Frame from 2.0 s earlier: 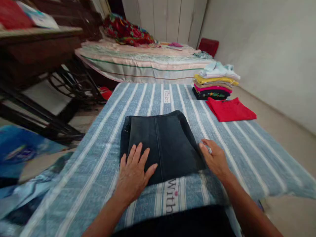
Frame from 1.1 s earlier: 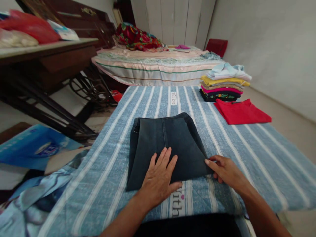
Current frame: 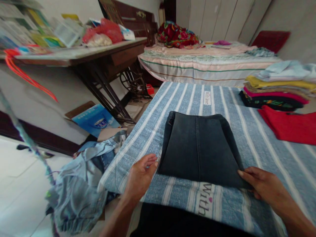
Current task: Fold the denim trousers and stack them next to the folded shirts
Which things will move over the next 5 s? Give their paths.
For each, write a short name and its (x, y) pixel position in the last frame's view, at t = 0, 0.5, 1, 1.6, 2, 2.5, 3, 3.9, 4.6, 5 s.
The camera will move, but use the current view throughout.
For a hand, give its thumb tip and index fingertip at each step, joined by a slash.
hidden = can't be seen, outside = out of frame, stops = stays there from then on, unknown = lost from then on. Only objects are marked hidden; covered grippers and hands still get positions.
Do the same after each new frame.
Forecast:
left hand: (158, 162)/(157, 156) (161, 164)/(161, 164) (163, 166)/(160, 166) (163, 163)/(159, 164) (160, 164)/(158, 164) (159, 149)/(159, 151) (165, 139)/(163, 140) (159, 137)/(159, 140) (176, 130)/(178, 133) (178, 131)/(178, 135)
right hand: (238, 171)/(242, 179) (238, 171)/(242, 179) (239, 171)/(242, 179) (238, 170)/(241, 179) (238, 170)/(239, 178) (195, 154)/(196, 146) (180, 150)/(180, 143) (180, 150)/(180, 144) stops

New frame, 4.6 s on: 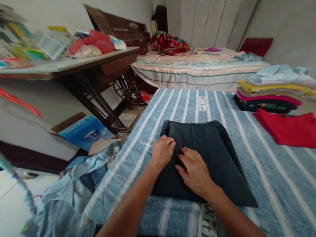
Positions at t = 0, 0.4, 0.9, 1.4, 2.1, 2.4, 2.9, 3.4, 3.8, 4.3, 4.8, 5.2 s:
left hand: (173, 142)/(175, 145) (175, 143)/(175, 147) (165, 143)/(168, 148) (174, 141)/(174, 141) (174, 143)/(174, 142) (172, 140)/(172, 144) (163, 132)/(165, 134) (166, 126)/(167, 129) (165, 125)/(166, 126) (154, 121)/(154, 124) (163, 125)/(165, 128) (163, 126)/(167, 125)

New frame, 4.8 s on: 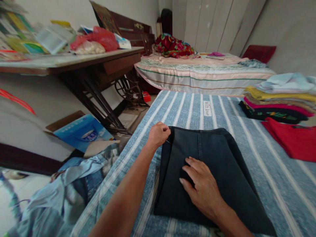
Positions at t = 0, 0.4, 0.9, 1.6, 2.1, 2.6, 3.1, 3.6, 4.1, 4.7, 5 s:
left hand: (167, 130)/(169, 133) (167, 131)/(171, 130) (169, 133)/(171, 136) (154, 121)/(156, 123) (136, 124)/(138, 123) (149, 121)/(150, 121) (190, 145)/(190, 135) (192, 144)/(189, 133) (192, 142)/(190, 131) (193, 145)/(190, 132) (196, 149)/(192, 136)
right hand: (185, 177)/(182, 170) (185, 177)/(182, 170) (185, 177)/(182, 169) (185, 178)/(182, 170) (185, 177)/(182, 170) (181, 176)/(181, 169) (180, 174)/(181, 170) (226, 144)/(224, 144) (227, 139)/(223, 139) (227, 143)/(223, 144) (228, 146)/(224, 147)

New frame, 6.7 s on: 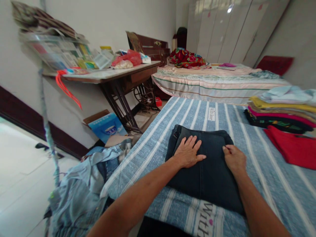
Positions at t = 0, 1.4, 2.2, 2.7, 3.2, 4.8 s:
dark denim trousers: (202, 165) (203, 158) (213, 145) (297, 139) outside (294, 146)
left hand: (206, 156)/(201, 141) (180, 144)/(175, 146) unknown
right hand: (224, 147)/(224, 147) (235, 157)/(235, 165) (230, 154)/(227, 147) outside/(309, 133) outside (239, 140)/(236, 137)

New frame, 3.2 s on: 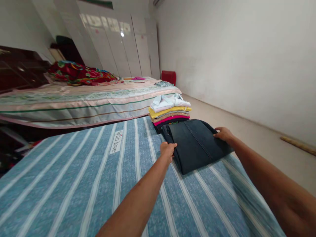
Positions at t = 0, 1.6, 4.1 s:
dark denim trousers: (196, 144) (176, 176) (176, 176)
right hand: (215, 134)/(214, 128) (146, 184)/(145, 176) outside

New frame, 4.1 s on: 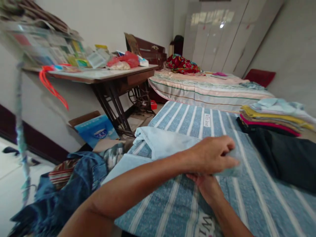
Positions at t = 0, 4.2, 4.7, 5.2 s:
light blue denim trousers: (160, 148) (216, 159) (212, 157) (214, 156)
right hand: (199, 166)/(195, 159) (273, 182)/(269, 200) (273, 184)/(268, 207) (273, 182)/(267, 203)

